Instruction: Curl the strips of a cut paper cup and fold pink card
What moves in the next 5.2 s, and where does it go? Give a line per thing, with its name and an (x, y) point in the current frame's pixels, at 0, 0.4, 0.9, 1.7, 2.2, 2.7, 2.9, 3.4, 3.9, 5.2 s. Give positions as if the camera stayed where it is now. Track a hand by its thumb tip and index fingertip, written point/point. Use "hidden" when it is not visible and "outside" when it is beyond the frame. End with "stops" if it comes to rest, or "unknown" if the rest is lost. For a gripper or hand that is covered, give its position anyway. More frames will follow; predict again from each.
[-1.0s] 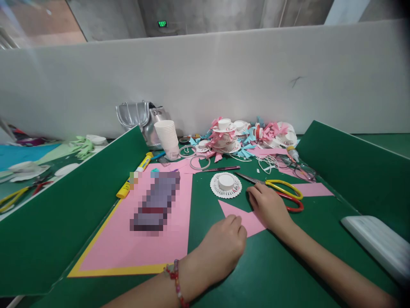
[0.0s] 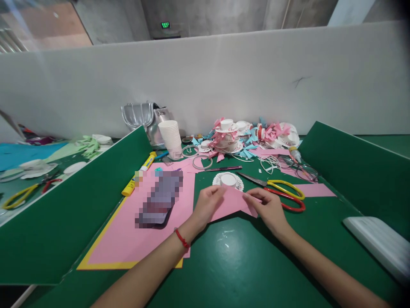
pink card with triangular fold: (233, 202) (233, 211) (226, 206) (226, 201) (226, 205) (228, 210) (230, 224) (238, 233) (240, 210) (236, 213)
right hand: (244, 195)/(244, 200) (240, 199)/(240, 202) (244, 197)/(244, 202) (247, 192)/(246, 197) (249, 197)/(249, 201) (246, 194)/(247, 201) (245, 196)/(246, 208) (244, 198)/(244, 208) (257, 185)/(257, 195) (243, 201)/(242, 203)

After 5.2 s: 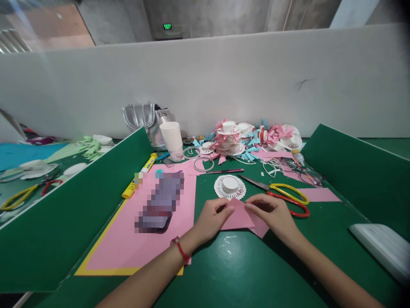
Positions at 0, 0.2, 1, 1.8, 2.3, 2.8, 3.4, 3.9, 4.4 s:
pink card with triangular fold: (239, 217) (243, 226) (230, 214) (244, 225) (247, 241) (253, 241) (244, 224) (226, 218) (229, 215)
slim craft knife: (225, 171) (225, 171) (225, 171) (225, 171) (225, 171) (225, 171) (233, 168) (236, 167) (254, 194)
white cut paper cup with fringed brim: (229, 186) (229, 186) (229, 186) (229, 186) (229, 186) (229, 186) (229, 186) (222, 175) (225, 173)
left hand: (234, 206)/(226, 217) (238, 211)/(238, 225) (224, 198)/(226, 206) (217, 209)/(217, 213) (256, 251)/(248, 218) (247, 249)/(243, 242) (233, 226)/(237, 229) (217, 212)/(227, 188) (230, 216)/(229, 216)
right hand: (246, 206)/(245, 207) (244, 212)/(242, 215) (247, 206)/(247, 208) (254, 208)/(260, 214) (265, 194)/(258, 186) (241, 178)/(234, 172) (244, 170)/(240, 170) (236, 174)/(240, 176) (253, 195)/(249, 194)

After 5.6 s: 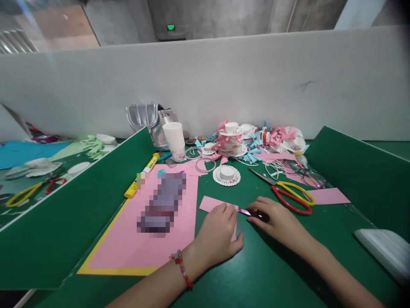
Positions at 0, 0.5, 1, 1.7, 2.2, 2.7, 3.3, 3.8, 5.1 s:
pink card with triangular fold: (221, 210) (223, 209) (224, 209) (231, 225) (232, 226) (234, 223) (234, 220) stops
slim craft knife: (254, 215) (254, 212) (254, 212) (258, 213) (259, 213) (261, 210) (262, 223) (263, 221) (259, 217)
left hand: (240, 235)/(240, 217) (240, 235)/(243, 218) (239, 236)/(242, 215) (243, 245)/(247, 219) (243, 245)/(247, 219) (240, 231)/(238, 214) (235, 220)/(232, 223) (233, 229)/(234, 231) (235, 235)/(243, 228)
right hand: (250, 215)/(247, 214) (253, 212)/(250, 215) (249, 212)/(246, 215) (255, 214)/(251, 216) (256, 213)/(253, 216) (258, 210)/(254, 210) (262, 223)/(258, 224) (258, 223)/(255, 225) (256, 219)/(252, 220)

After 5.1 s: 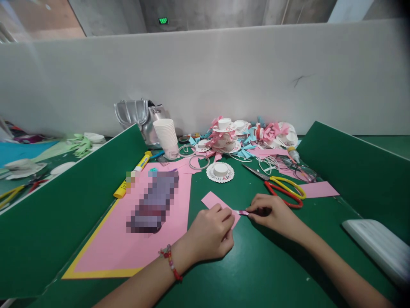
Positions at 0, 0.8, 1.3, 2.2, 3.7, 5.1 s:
pink card with triangular fold: (231, 216) (231, 221) (232, 224) (236, 228) stops
left hand: (229, 232)/(237, 224) (229, 230)/(233, 223) (234, 233)/(234, 223) (236, 241)/(238, 225) (233, 248)/(237, 216) (235, 247)/(239, 219)
right hand: (249, 215)/(246, 216) (241, 209)/(237, 210) (246, 210)/(242, 213) (249, 210)/(245, 213) (248, 209)/(246, 212) (240, 205)/(236, 207)

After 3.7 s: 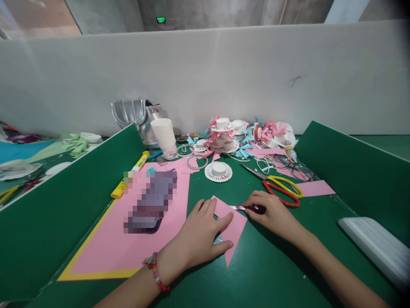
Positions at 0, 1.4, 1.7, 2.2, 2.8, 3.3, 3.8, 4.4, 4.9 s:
slim craft knife: (250, 208) (246, 206) (242, 204) (239, 201) (240, 199) (241, 198) (243, 196) stops
left hand: (230, 247)/(235, 216) (233, 247)/(237, 218) (233, 247)/(235, 221) (232, 247)/(234, 222) (231, 247)/(236, 219) (228, 228)/(227, 218) (225, 215)/(226, 214) (217, 212)/(226, 210) (214, 212)/(219, 215)
right hand: (246, 209)/(243, 211) (238, 204)/(234, 206) (235, 202)/(231, 202) (231, 200)/(228, 201) (233, 198)/(232, 200) (235, 196)/(233, 198) (237, 194)/(235, 196) (241, 196)/(235, 195) (246, 197)/(239, 194)

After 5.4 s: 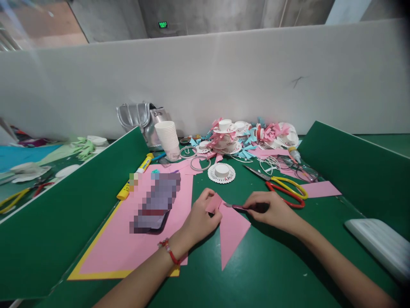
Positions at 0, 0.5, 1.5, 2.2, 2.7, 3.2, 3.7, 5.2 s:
pink card with triangular fold: (231, 229) (232, 231) (233, 229) (233, 229) (233, 229) (234, 228) (234, 229) (226, 239)
slim craft knife: (247, 207) (245, 207) (243, 206) (243, 204) (240, 202) (239, 201) (239, 201) (258, 196)
left hand: (215, 209)/(221, 202) (223, 222)/(224, 222) (230, 228)/(226, 213) (230, 228)/(226, 215) (230, 229)/(227, 212) (229, 228)/(227, 211) (230, 227)/(227, 213) (220, 216)/(219, 202)
right hand: (250, 209)/(244, 211) (245, 208)/(233, 209) (243, 208)/(234, 209) (244, 207)/(236, 209) (239, 204)/(231, 206) (238, 202)/(231, 204) (238, 202)/(231, 203) (232, 223)/(226, 210)

